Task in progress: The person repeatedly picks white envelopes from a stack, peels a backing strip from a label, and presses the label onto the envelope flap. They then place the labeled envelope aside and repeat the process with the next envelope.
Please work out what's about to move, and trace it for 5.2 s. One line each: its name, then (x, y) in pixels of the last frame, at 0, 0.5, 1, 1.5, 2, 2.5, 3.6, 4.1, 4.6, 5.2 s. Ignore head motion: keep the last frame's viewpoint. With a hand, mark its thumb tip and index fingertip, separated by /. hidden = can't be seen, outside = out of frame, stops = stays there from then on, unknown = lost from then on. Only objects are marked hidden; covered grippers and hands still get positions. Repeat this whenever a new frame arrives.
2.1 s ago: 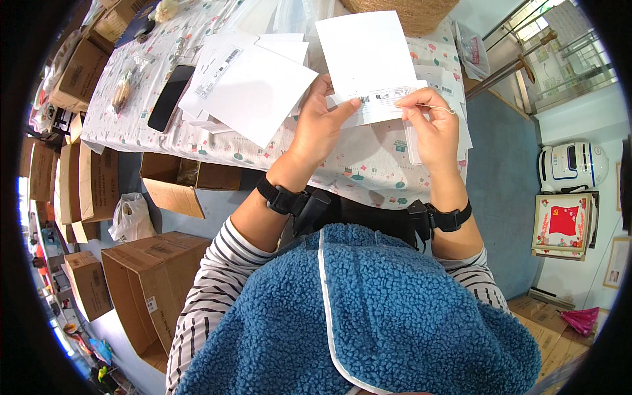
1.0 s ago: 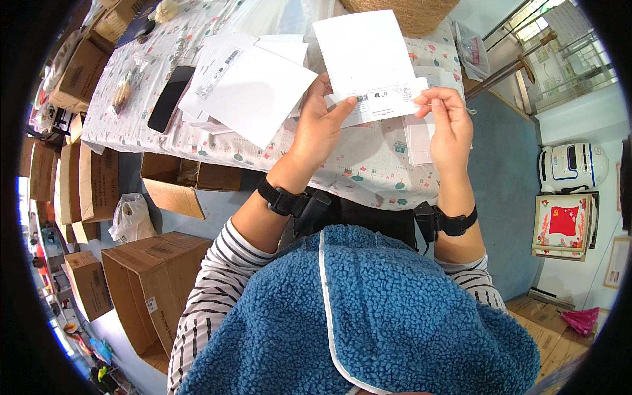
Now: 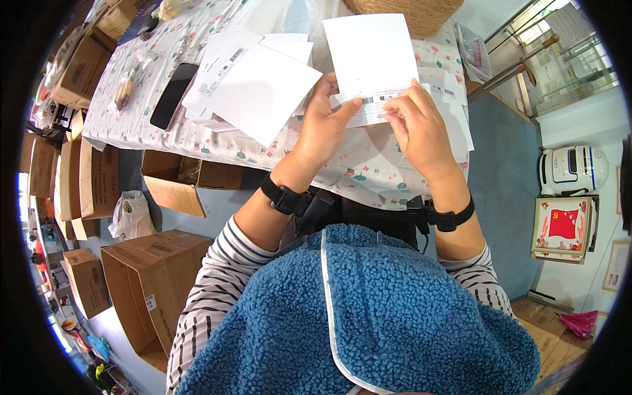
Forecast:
white packaging card with barcode label: (372, 68) (372, 70) (371, 65) (379, 45) (427, 142) (440, 140) (431, 112) stops
thin metal needle tool: (393, 113) (390, 115) (425, 119) (465, 129) (505, 142) (524, 151) (497, 149) hidden hidden hidden
left hand: (360, 97)/(349, 79) (362, 99)/(351, 79) (361, 97)/(346, 77) (365, 82)/(365, 66) (375, 156)/(383, 142) (321, 137)/(332, 111) (226, 247)/(228, 236) (272, 249)/(277, 248) (197, 347)/(201, 345) (137, 209)/(147, 209)
right hand: (389, 113)/(394, 111) (389, 115)/(395, 113) (409, 112)/(414, 108) (408, 114)/(410, 108) (486, 107)/(455, 120) (491, 132)/(490, 138) (478, 125)/(483, 118) (509, 129)/(514, 121) (561, 248)/(561, 248) (528, 173)/(530, 163)

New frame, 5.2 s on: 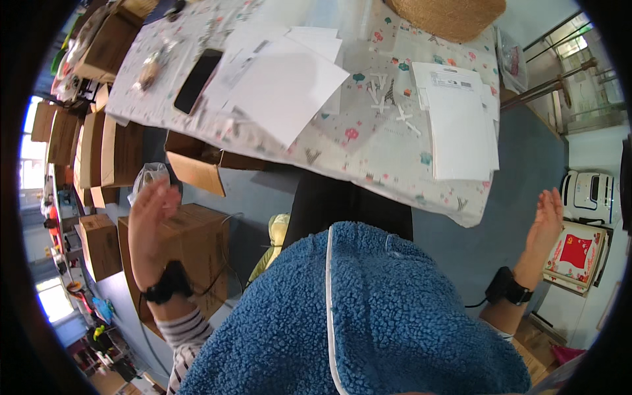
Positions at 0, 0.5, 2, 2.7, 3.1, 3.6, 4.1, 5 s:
white packaging card with barcode label: (279, 87) (279, 87) outside (400, 39) (389, 47) (430, 38) (537, 118) (458, 112)
white packaging card with barcode label: hidden hidden (260, 66) (260, 66) (260, 66) (260, 66) (260, 66) (213, 4)
thin metal needle tool: hidden hidden (533, 204) (527, 112) (517, 96) hidden hidden hidden
right hand: (549, 199)/(553, 189) (552, 215)/(562, 199) (516, 205)/(514, 194) (515, 102)/(511, 89) (500, 78)/(496, 68) (492, 107)/(484, 85) (577, 134)/(572, 126) (471, 106)/(467, 107)

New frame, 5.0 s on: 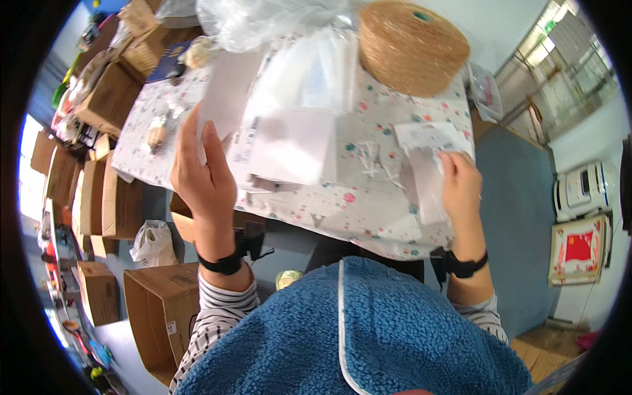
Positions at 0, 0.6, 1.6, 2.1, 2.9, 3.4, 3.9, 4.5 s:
white packaging card with barcode label: (434, 166) (449, 188) stops
white packaging card with barcode label: (229, 91) (329, 109) (387, 130) (383, 139) (379, 142) (375, 140) (381, 142) (382, 141)
thin metal needle tool: hidden hidden hidden (437, 142) (425, 157) (392, 191) (437, 138) (430, 139)
left hand: (209, 125)/(199, 105) (274, 126)/(281, 118) (378, 150)/(378, 140) (373, 162)/(374, 151) (371, 160)/(374, 151) (370, 159)/(370, 153) (372, 162)/(372, 148) (372, 161)/(373, 148)
right hand: (446, 156)/(443, 157) (450, 153)/(440, 151) (431, 147)/(420, 162) (447, 142)/(442, 136) (410, 155)/(419, 151) (397, 193)/(402, 191) (436, 142)/(440, 142) (428, 140)/(435, 140)

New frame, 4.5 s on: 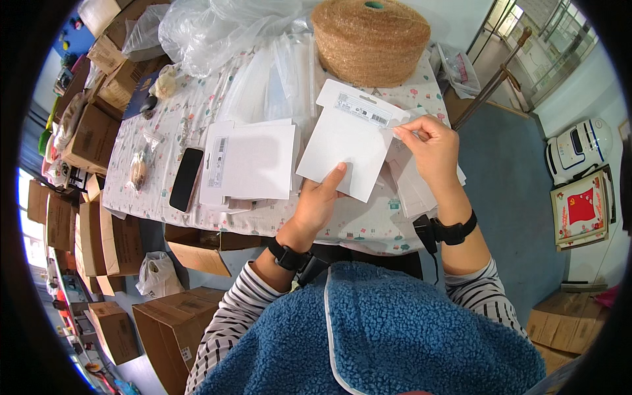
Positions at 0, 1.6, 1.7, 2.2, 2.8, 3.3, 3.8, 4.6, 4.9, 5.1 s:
thin metal needle tool: (399, 129) (398, 134) (399, 134) (399, 133) (400, 132) (397, 129) (403, 129) (394, 140) stops
right hand: (398, 131)/(404, 129) (391, 133)/(400, 134) (389, 133)/(400, 135) (391, 134)/(401, 135) (391, 131)/(399, 133) (388, 128)/(388, 126) (399, 126)/(397, 123) (386, 137)/(385, 136) stops

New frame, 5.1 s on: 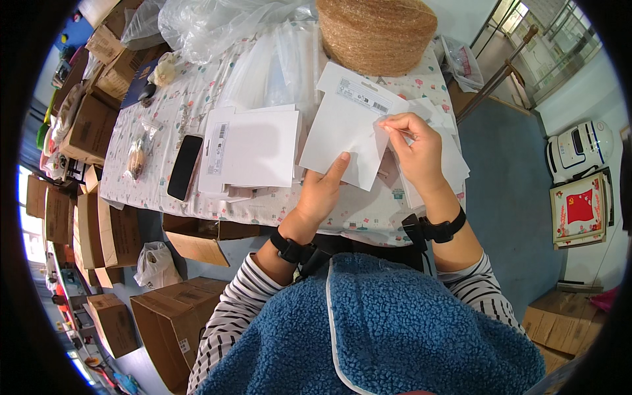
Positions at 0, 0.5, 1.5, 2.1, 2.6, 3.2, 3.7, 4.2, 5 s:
white packaging card with barcode label: (352, 126) (351, 126) (353, 129) (354, 132) (354, 133) (357, 133) (356, 134) (356, 135) (357, 111)
thin metal needle tool: (398, 130) (398, 129) (384, 120) (370, 112) (368, 113) (383, 101) (380, 104) (373, 103) hidden
left hand: (344, 152)/(346, 142) (344, 152)/(347, 144) (347, 155)/(349, 143) (350, 158)/(351, 145) (351, 159)/(351, 145) (353, 159)/(352, 144) (353, 160)/(353, 145) (353, 161)/(351, 145) (345, 144)/(348, 128)
right hand: (390, 128)/(389, 127) (389, 126)/(389, 125) (380, 116)/(378, 115) (364, 110)/(362, 111) (363, 111)/(361, 110) (375, 98)/(374, 98) (369, 100)/(370, 101) (366, 104)/(365, 102) (441, 113)/(424, 109)

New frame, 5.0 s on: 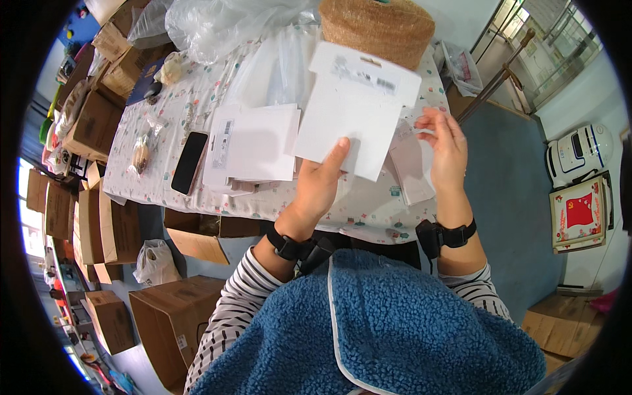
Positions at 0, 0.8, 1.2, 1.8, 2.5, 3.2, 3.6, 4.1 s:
white packaging card with barcode label: (355, 111) (357, 140) (356, 142) (354, 143) (356, 147) (339, 132) (345, 135) (350, 135)
left hand: (344, 141)/(347, 127) (334, 134)/(334, 113) (333, 137)/(334, 117) (330, 120)/(336, 109) (333, 121)/(342, 124) (315, 111)/(324, 109) (322, 123)/(324, 106) (332, 124)/(328, 109)
right hand: (436, 113)/(420, 109) (385, 140)/(376, 131) (383, 141)/(375, 131) (383, 132)/(376, 119) (386, 122)/(376, 114) (378, 129)/(375, 135) (387, 128)/(379, 127) (407, 117)/(388, 94)

